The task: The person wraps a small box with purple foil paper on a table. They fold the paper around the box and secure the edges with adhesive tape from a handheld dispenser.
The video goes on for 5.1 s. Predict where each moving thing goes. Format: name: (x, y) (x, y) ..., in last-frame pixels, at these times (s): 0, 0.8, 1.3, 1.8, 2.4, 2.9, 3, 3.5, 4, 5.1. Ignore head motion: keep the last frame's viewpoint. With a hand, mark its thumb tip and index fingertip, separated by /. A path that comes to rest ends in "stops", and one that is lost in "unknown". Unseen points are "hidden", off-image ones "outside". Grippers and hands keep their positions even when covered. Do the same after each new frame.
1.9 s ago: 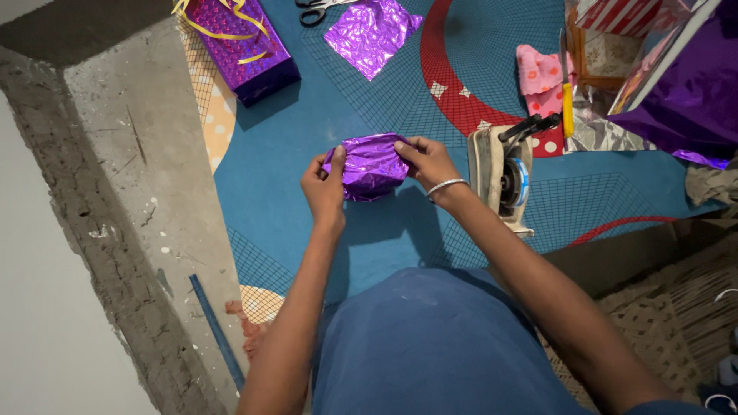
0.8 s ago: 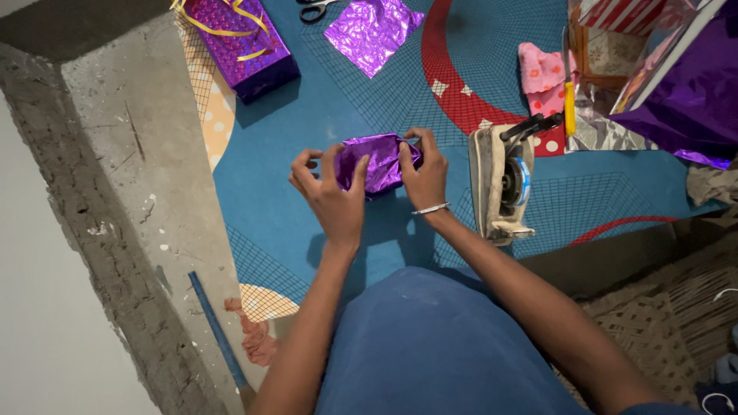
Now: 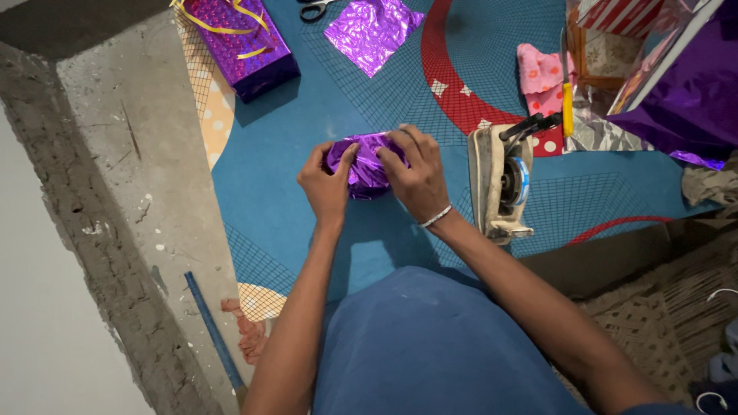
left hand: (354, 146)/(338, 146) (351, 148)/(335, 142) (364, 176)/(361, 161) (355, 174)/(346, 155) (346, 185)/(356, 158) (388, 195)/(371, 153) (394, 196)/(370, 149) (391, 196)/(377, 144) (394, 197)/(386, 144) (390, 200)/(394, 148)
right hand: (382, 159)/(381, 147) (378, 178)/(377, 140) (377, 177)/(369, 142) (384, 172)/(373, 153) (392, 170)/(377, 149) (388, 173)/(378, 145) (389, 174)/(380, 144) (390, 171)/(391, 134) (506, 207)/(512, 201) (509, 216)/(513, 217)

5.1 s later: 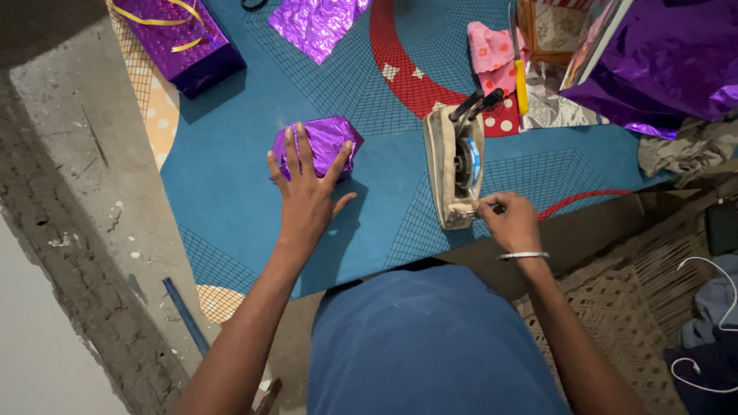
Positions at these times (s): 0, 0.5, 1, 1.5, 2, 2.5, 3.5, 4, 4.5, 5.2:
piece of clear tape: hidden hidden hidden hidden (479, 218) (474, 222) (470, 222) (436, 240) (375, 175) (329, 127)
right hand: (477, 203)/(481, 204) (477, 202)/(481, 207) (480, 197)/(483, 202) (476, 210)/(479, 201) (478, 218)/(501, 196) (477, 226)/(485, 217) (473, 222)/(470, 224) (439, 236)/(434, 237) (377, 181)/(372, 178) (329, 125)/(329, 120)

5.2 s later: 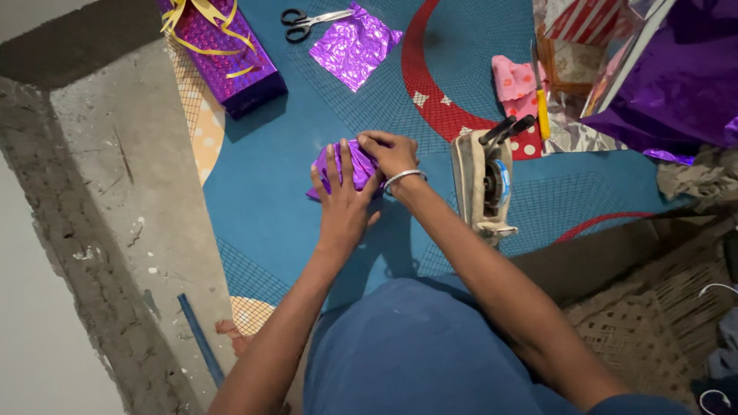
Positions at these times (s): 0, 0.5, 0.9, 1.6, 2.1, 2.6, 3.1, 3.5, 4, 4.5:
small box wrapped in purple foil: (348, 169) (346, 170) (346, 169) (347, 170) (347, 170) (349, 169) (359, 171) (367, 170) stops
left hand: (378, 215)/(383, 163) (379, 215)/(380, 169) (380, 214)/(380, 172) (380, 213)/(384, 165) (380, 213)/(384, 166) (379, 215)/(386, 162) (385, 213)/(360, 153) (374, 196)/(344, 148) stops
right hand: (361, 139)/(360, 135) (360, 142)/(364, 136) (360, 143)/(365, 137) (366, 140)/(361, 134) (363, 147)/(360, 140) (372, 141)/(369, 130) (415, 170)/(418, 158) (505, 227)/(516, 221) (516, 222)/(521, 220) (511, 230)/(512, 224)

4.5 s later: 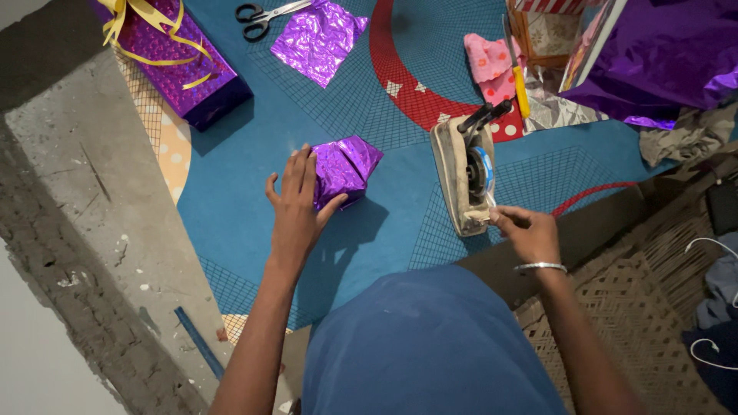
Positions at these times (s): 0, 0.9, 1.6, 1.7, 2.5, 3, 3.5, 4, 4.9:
piece of clear tape: (491, 207) (490, 218) (493, 219) (492, 219) (490, 221) (488, 225) (487, 228) (483, 226) (438, 250)
right hand: (494, 215)/(495, 209) (494, 222)/(499, 215) (496, 227)/(503, 214) (493, 226)/(501, 214) (493, 229)/(499, 215) (494, 230)/(492, 224) (497, 229)/(489, 229) (495, 227)/(492, 231) (442, 246)/(437, 239)

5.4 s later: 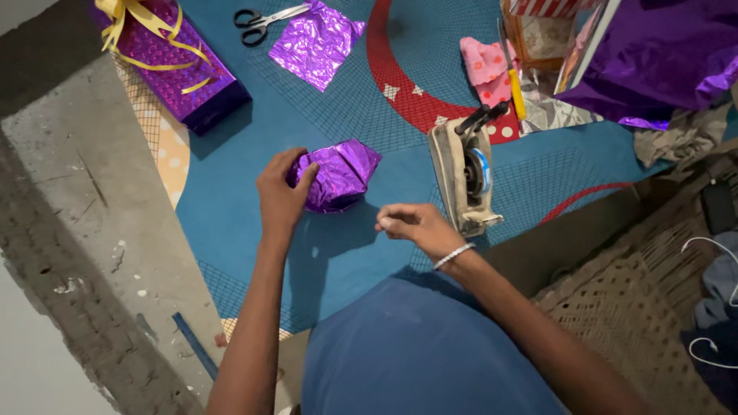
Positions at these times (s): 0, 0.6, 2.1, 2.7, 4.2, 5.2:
small box wrapped in purple foil: (334, 176) (330, 179) (324, 187) stops
piece of clear tape: (379, 222) (344, 205) (311, 160) (310, 160) (308, 160) hidden
right hand: (385, 222)/(378, 223) (345, 208)/(342, 213) (314, 162)/(313, 157) (311, 164)/(308, 143) (311, 160)/(315, 155) (314, 162)/(311, 156)

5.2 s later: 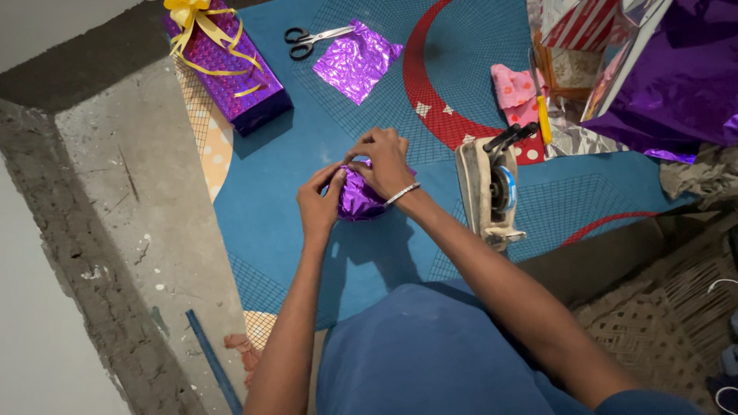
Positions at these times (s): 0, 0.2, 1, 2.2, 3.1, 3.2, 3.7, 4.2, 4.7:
small box wrapped in purple foil: (360, 190) (361, 190) (363, 191) (388, 210) (390, 213) stops
left hand: (342, 171)/(341, 163) (341, 172)/(340, 162) (341, 174)/(340, 166) (376, 208)/(361, 196) (378, 184)/(378, 176) (378, 184)/(379, 172) (372, 188)/(378, 176) (373, 194)/(381, 184) (375, 197)/(379, 179)
right hand: (351, 167)/(349, 162) (352, 168)/(350, 161) (360, 163)/(360, 149) (387, 180)/(384, 171) (398, 181)/(396, 172) (399, 182)/(395, 172) (402, 183)/(394, 174) (403, 188)/(401, 180) (401, 196)/(393, 180)

